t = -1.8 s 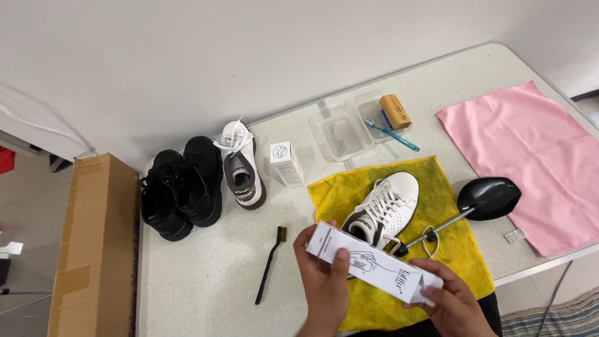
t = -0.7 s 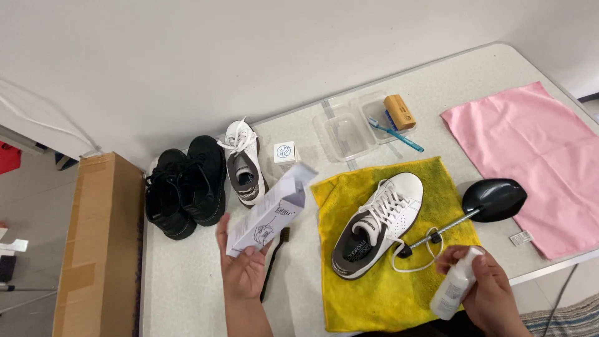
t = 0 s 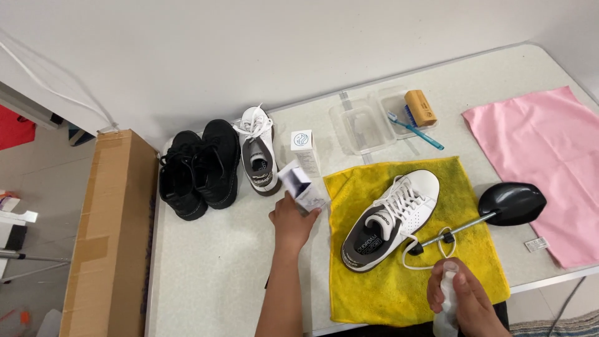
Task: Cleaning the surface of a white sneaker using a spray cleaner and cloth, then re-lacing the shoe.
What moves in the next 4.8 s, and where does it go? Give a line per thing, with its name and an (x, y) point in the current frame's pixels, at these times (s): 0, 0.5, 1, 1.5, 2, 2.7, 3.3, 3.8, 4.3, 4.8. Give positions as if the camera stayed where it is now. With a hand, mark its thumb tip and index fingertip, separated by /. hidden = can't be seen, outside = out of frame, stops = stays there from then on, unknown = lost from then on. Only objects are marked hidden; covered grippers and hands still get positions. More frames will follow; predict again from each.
small white spray bottle: (447, 305) (432, 317) (430, 317) (422, 312) (424, 309) (465, 280) (440, 281) (454, 266) (446, 242) (431, 243)
clear plastic bottle cap: (450, 268) (417, 290) (365, 271) hidden hidden hidden hidden hidden hidden hidden
white Adidas sneaker: (390, 219) (390, 219) (390, 219) (390, 219) (390, 219) (391, 226) (404, 238) (403, 239) (399, 239) (394, 238)
left hand: (318, 210)/(302, 196) (373, 285)/(366, 260) (369, 274)/(370, 267) (281, 219)/(275, 215) (349, 243)/(348, 225) (383, 269)/(354, 230) (405, 285)/(377, 242) (404, 284)/(375, 242) (400, 282)/(371, 242) (396, 280)/(366, 241)
right hand: (457, 271)/(433, 275) (431, 300)/(407, 306) (426, 307)/(400, 291) (409, 314)/(398, 299) (417, 309)/(398, 285) (459, 283)/(455, 245) (429, 285)/(425, 258) (441, 276)/(436, 255) (462, 232)/(410, 247) (451, 226)/(401, 249)

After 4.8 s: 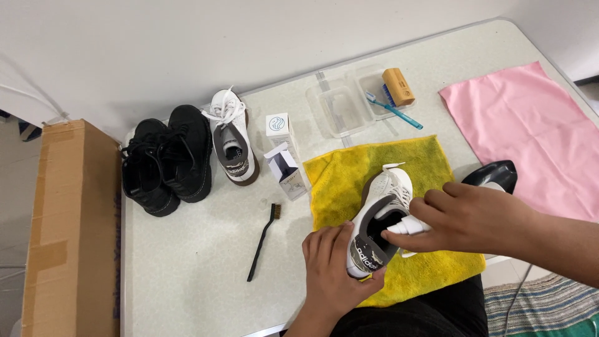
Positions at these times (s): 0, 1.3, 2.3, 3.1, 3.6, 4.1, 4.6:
small white spray bottle: (416, 225) (376, 256) (409, 259) (440, 231) (445, 228) (450, 219) (484, 197)
white Adidas sneaker: (379, 222) (363, 214) (364, 222) (400, 229) (394, 235) (362, 231) (344, 227)
left hand: (382, 264)/(351, 227) (348, 263)/(322, 227) (352, 273)/(322, 235) (387, 263)/(377, 217) (384, 268)/(368, 218) (359, 281)/(331, 220) (329, 271)/(300, 234)
right hand: (435, 206)/(387, 233) (372, 269)/(362, 232) (399, 267)/(402, 236) (438, 231)/(417, 227) (431, 232)/(422, 222) (437, 231)/(440, 196) (485, 181)/(521, 148)

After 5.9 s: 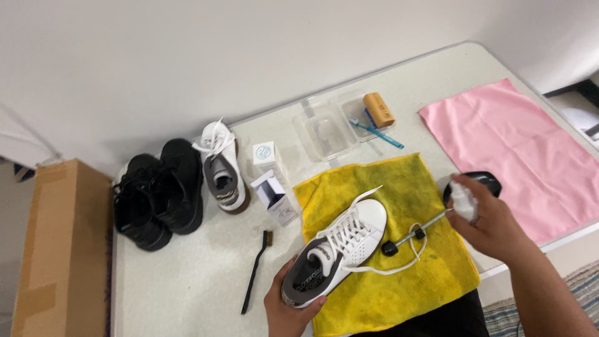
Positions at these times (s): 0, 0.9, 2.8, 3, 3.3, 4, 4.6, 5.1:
small white spray bottle: (462, 200) (444, 231) (417, 112) stops
white Adidas sneaker: (335, 252) (335, 250) (340, 251) (341, 252) (340, 249) (342, 239) (346, 219) (360, 228)
left hand: (324, 294)/(293, 258) (323, 293)/(291, 259) (329, 299)/(299, 259) (327, 299)/(298, 260) (322, 295)/(297, 259) (339, 287)/(305, 259) (354, 267)/(318, 252) (368, 278)/(346, 254)
right hand: (450, 214)/(453, 178) (436, 230)/(443, 208) unknown

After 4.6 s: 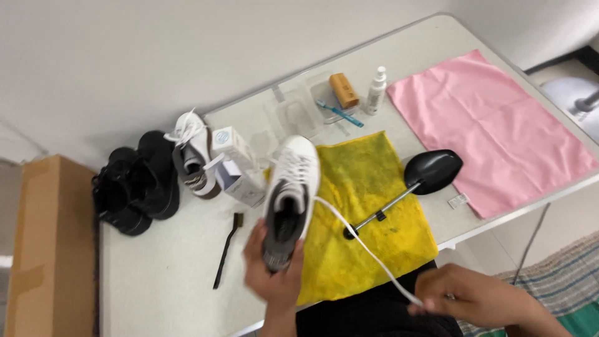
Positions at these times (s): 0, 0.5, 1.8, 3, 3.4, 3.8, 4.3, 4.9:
white Adidas sneaker: (291, 199) (313, 209) (310, 197) (313, 205) (316, 204) stops
black shoe tree with metal spring: (415, 186) (415, 186) (402, 269) (326, 257) (336, 245) (337, 247) (326, 265) (340, 250)
left hand: (299, 244)/(262, 231) (316, 254)/(299, 233) (307, 247)/(303, 226) (308, 228)/(307, 230) (307, 227)/(313, 213) (318, 238)/(315, 210) (319, 232)/(313, 205) (313, 234)/(316, 203)
right hand: (424, 309)/(418, 322) (394, 234)/(382, 216) outside/(540, 324) (343, 330)/(336, 325) (340, 279)/(333, 273) (330, 269)/(325, 260) outside/(315, 296) (360, 305)/(355, 300)

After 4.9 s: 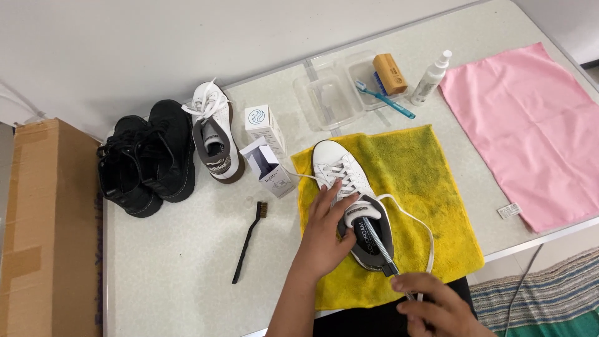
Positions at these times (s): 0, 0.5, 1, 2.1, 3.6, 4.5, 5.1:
left hand: (348, 230)/(356, 197) (352, 228)/(359, 192) (314, 236)/(319, 213) (343, 243)/(319, 213) (377, 245)/(349, 199) (405, 274)/(360, 219) (390, 257)/(363, 232)
right hand: (410, 317)/(401, 310) (390, 267)/(379, 241) (408, 263)/(406, 238) (399, 144)/(413, 121) (400, 148)/(411, 125) (412, 197)/(409, 193) (387, 224)/(379, 220)

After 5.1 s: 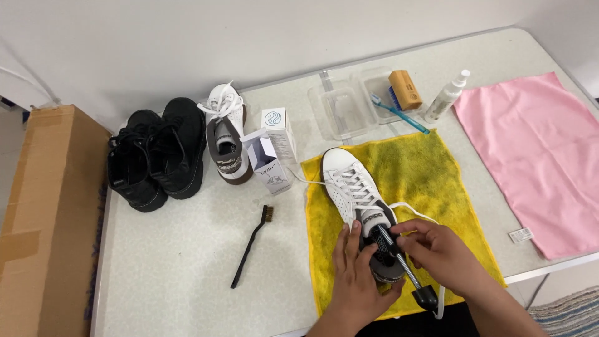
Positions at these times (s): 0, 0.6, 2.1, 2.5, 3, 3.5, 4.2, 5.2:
white Adidas sneaker: (359, 208) (360, 207) (361, 206) (360, 207) (356, 204) (357, 200) (354, 201) (358, 195)
black shoe tree with metal spring: (402, 262) (406, 268) (399, 254) (395, 251) (378, 248) (381, 236) (381, 237) (395, 239)
left hand: (401, 275)/(375, 246) (401, 276)/(382, 259) (402, 273)/(387, 268) (400, 278)/(386, 271) (390, 266)/(384, 235) (397, 279)/(386, 242) (393, 278)/(370, 253) (403, 270)/(409, 233)
right hand: (399, 240)/(390, 236) (390, 250)/(390, 239) (400, 274)/(419, 297) (403, 272)/(419, 292) (371, 263)/(381, 261) (359, 269)/(388, 256) (352, 287)/(374, 250) (397, 309)/(377, 254)

